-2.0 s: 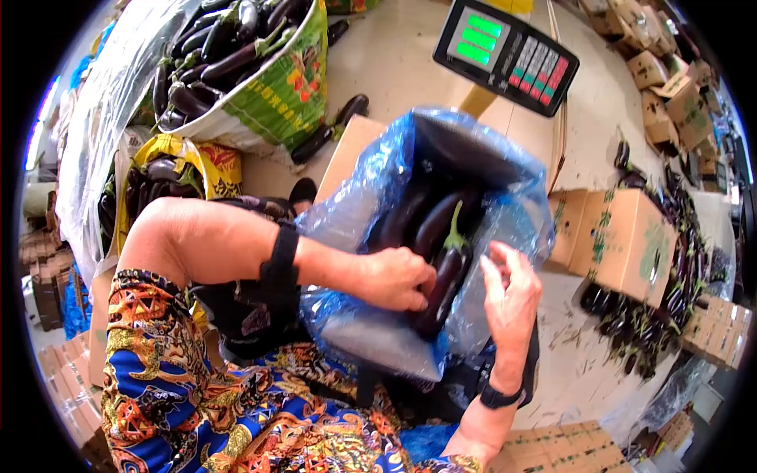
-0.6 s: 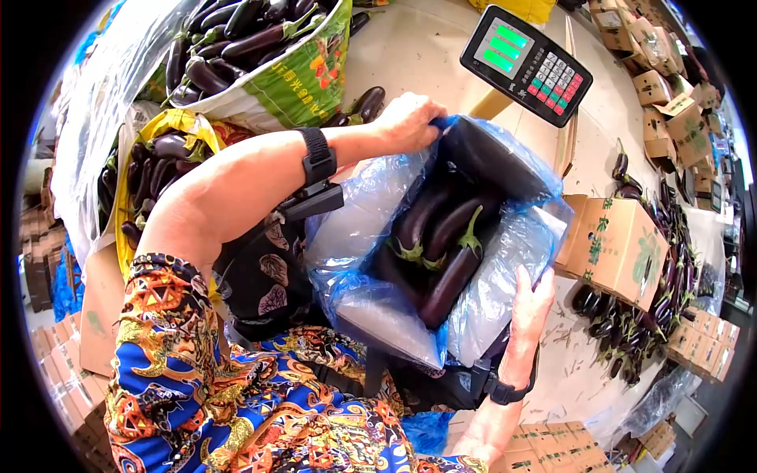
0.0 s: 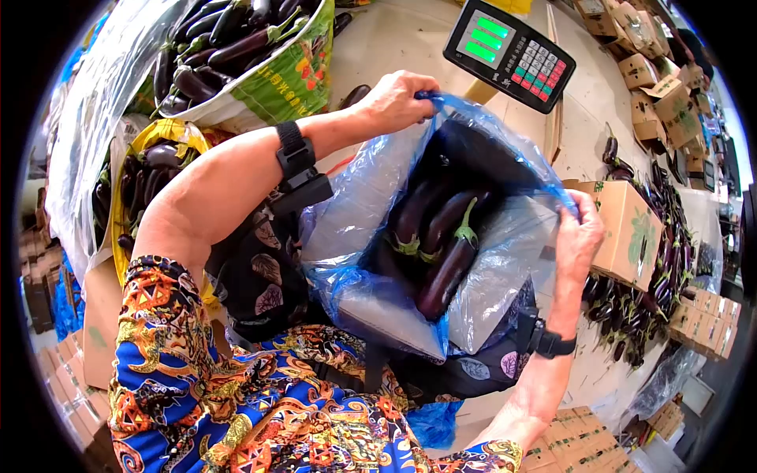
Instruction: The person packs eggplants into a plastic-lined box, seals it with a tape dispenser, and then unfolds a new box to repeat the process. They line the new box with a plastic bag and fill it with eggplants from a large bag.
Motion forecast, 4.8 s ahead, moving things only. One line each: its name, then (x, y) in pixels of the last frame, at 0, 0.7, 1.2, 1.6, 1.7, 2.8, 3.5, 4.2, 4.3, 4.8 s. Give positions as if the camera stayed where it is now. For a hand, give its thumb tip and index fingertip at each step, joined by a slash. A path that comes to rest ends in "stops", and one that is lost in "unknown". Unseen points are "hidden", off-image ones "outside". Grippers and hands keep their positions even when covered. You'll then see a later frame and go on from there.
blue plastic liner bag: (435, 231) (407, 256) (409, 274) (436, 281) (435, 268) (424, 264) (429, 247) (419, 259) (424, 254) (435, 234)
left hand: (435, 111)/(438, 104) (347, 259)/(359, 231) (322, 316)/(309, 300) (410, 224)/(408, 234) (453, 223)/(447, 221) (441, 233)/(439, 230) (444, 163)/(452, 158) (442, 217)/(453, 218) (435, 173)/(449, 177) (429, 276)/(435, 274)
right hand: (561, 200)/(563, 198) (445, 329)/(453, 325) (443, 356)/(451, 359) (510, 305)/(496, 299) (510, 260)/(492, 236) (424, 336)/(401, 314) (436, 308)/(436, 294) (433, 321)/(424, 299) (441, 314)/(435, 295) (477, 213)/(472, 206)

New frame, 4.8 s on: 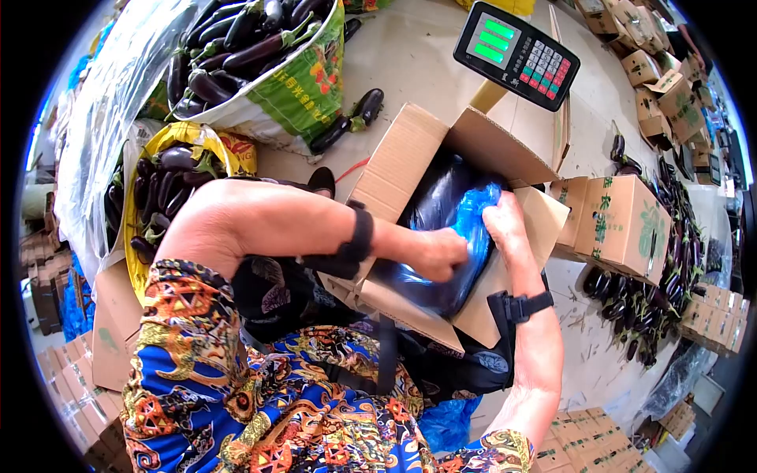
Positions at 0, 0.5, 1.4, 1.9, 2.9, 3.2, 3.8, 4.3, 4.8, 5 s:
cardboard box with green print: (444, 227) (444, 227) (444, 227) (444, 227) (441, 232) (443, 231) (445, 224) (440, 220) (427, 212) (435, 217)
blue plastic liner bag: (450, 231) (448, 213) (447, 240) (453, 232) (431, 248) (466, 239) stops
left hand: (445, 271)/(450, 269) (448, 301)/(462, 296) (455, 227)/(464, 207) (441, 212)/(443, 208) (446, 201)/(467, 192) (445, 204)/(465, 193) (449, 236)/(466, 199) (441, 227)/(461, 197) (411, 139)/(404, 114) (444, 159)/(448, 127)
right hand: (490, 210)/(485, 203) (452, 229)/(447, 222) (482, 219)/(478, 202) (463, 258)/(470, 246) (443, 251)/(447, 226) (430, 329)/(428, 310) (486, 277)/(531, 261) (459, 288)/(500, 255) (426, 263)/(463, 234) (437, 245)/(466, 218)

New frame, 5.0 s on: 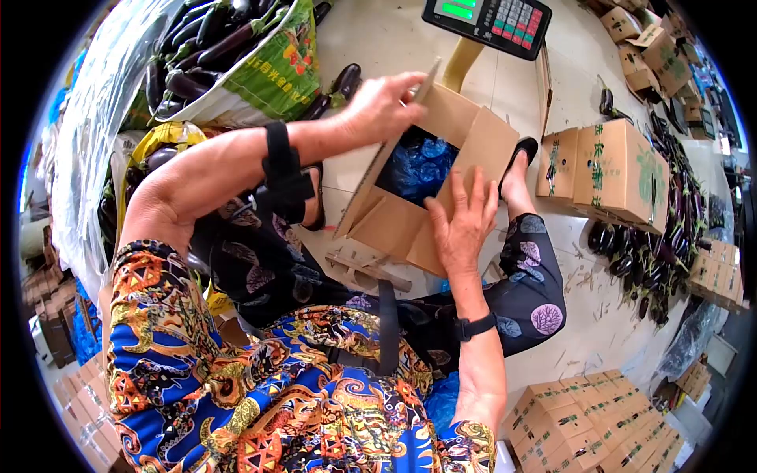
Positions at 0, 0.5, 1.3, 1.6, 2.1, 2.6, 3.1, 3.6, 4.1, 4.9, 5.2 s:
yellow tape dispenser: hidden hidden hidden (520, 255) (520, 255) (520, 255) (520, 255) (520, 255) (518, 253) (545, 160) (517, 161)
left hand: (423, 111)/(423, 80) (441, 134)/(439, 96) (461, 148)/(460, 104) (430, 163)/(455, 105) (396, 154)/(449, 110) (429, 154)/(447, 108) (445, 154)/(453, 102) (458, 126)/(465, 95) (463, 114)/(464, 90) (536, 95)/(525, 124) (495, 129)/(489, 144)
right hand: (429, 203)/(455, 171) (438, 191)/(454, 164) (460, 193)/(495, 133) (462, 172)/(499, 119) (469, 159)/(488, 110) (468, 158)/(486, 112) (466, 157)/(492, 110) (527, 300)/(546, 286) (513, 263)/(525, 264) (521, 203)/(562, 174) (492, 205)/(537, 169)

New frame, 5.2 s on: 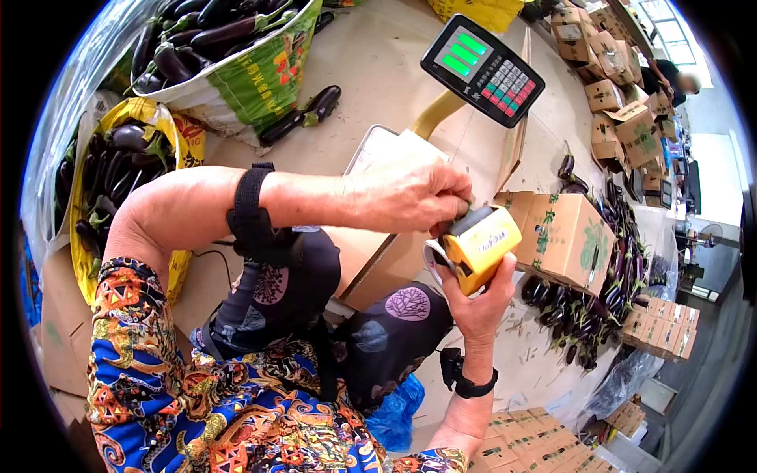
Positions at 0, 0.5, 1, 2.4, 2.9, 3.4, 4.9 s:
cardboard box with green print: (384, 231) (384, 231) (384, 231) (390, 235) (394, 221) (423, 228) (391, 194)
yellow tape dispenser: (475, 246) (413, 229) (401, 217) (442, 251) (446, 274) (461, 258) (443, 246)
left hand: (464, 212)/(454, 221) (312, 133)/(309, 141) (339, 177)/(333, 172) (434, 185)/(436, 164) (400, 148)/(398, 140) (396, 165)/(406, 186) (387, 136)/(383, 140)
right hand: (441, 267)/(489, 243) (421, 266)/(450, 229) (419, 263)/(444, 229) (447, 283)/(466, 250) (433, 288)/(454, 269) (463, 272)/(475, 250) (429, 266)/(450, 250)

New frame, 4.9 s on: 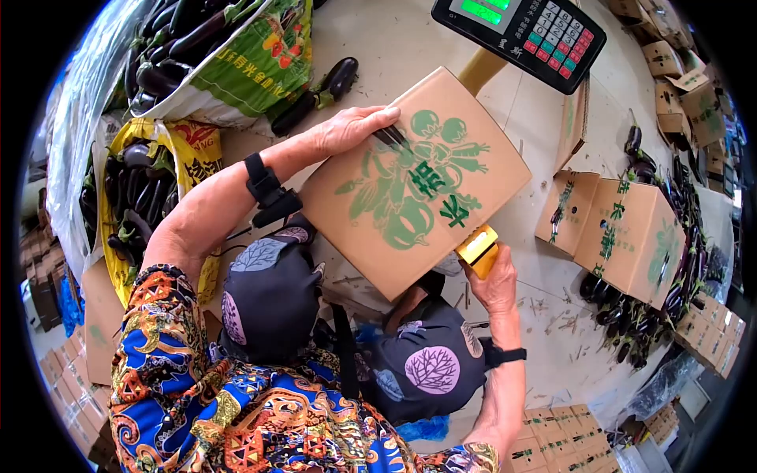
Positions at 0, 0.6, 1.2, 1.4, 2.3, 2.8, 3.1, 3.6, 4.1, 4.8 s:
cardboard box with green print: (416, 183) (434, 197) (409, 167) (407, 160) (400, 154) (416, 160) (420, 162) (462, 191) (464, 226) (435, 212)
yellow tape dispenser: (479, 250) (490, 232) (410, 152) (468, 216) (488, 219) (519, 231) (539, 240) (576, 256) (541, 244) (572, 287)
left hand: (399, 114)/(401, 117) (398, 118)/(410, 145) (389, 98)/(398, 90) (388, 89)/(390, 90) (392, 90)/(390, 86) (388, 86)/(391, 82) (390, 87)/(395, 84) (473, 214)/(486, 133) (415, 150)/(415, 133) (402, 93)/(404, 90)
right hand: (469, 266)/(494, 248) (480, 263)/(518, 239) (419, 197)/(459, 159) (458, 244)/(496, 220) (448, 221)/(460, 196) (449, 218)/(449, 204) (441, 220)/(455, 198) (580, 251)/(573, 249) (551, 229)/(544, 224) (601, 293)/(551, 242)

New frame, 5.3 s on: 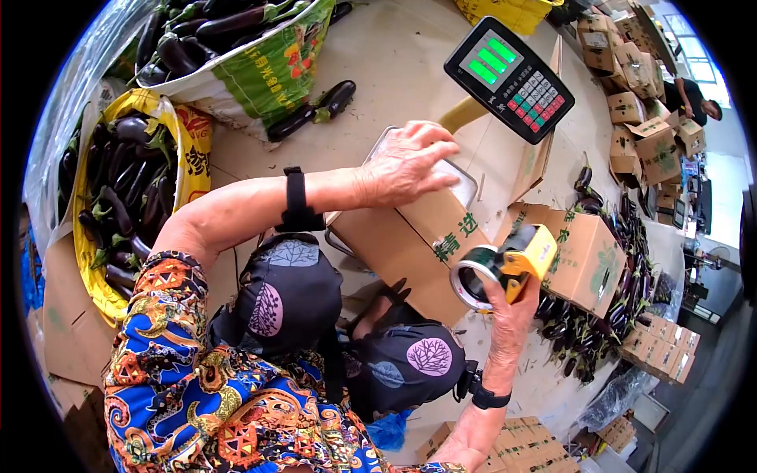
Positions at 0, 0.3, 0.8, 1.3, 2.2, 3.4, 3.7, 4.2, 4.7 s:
cardboard box with green print: (416, 246) (416, 246) (416, 246) (416, 246) (416, 246) (405, 243) (403, 248) (404, 237) (392, 227)
yellow tape dispenser: (505, 267) (484, 240) (456, 223) (432, 226) (419, 221) (430, 226) (416, 219) (486, 307) (460, 302)
left hand: (452, 179)/(455, 148) (492, 195)/(466, 207) (432, 178)/(436, 188) (320, 116)/(318, 126) (357, 173)/(354, 167) (412, 151)/(415, 145) (421, 173)/(423, 141) (405, 163)/(413, 144) (387, 149)/(393, 139)
right hand: (487, 281)/(517, 256) (455, 259)/(500, 233) (434, 248)/(476, 218) (422, 259)/(458, 230) (414, 246)/(442, 214) (424, 251)/(450, 217) (418, 248)/(446, 215) (479, 320)/(506, 302) (443, 309)/(472, 298)

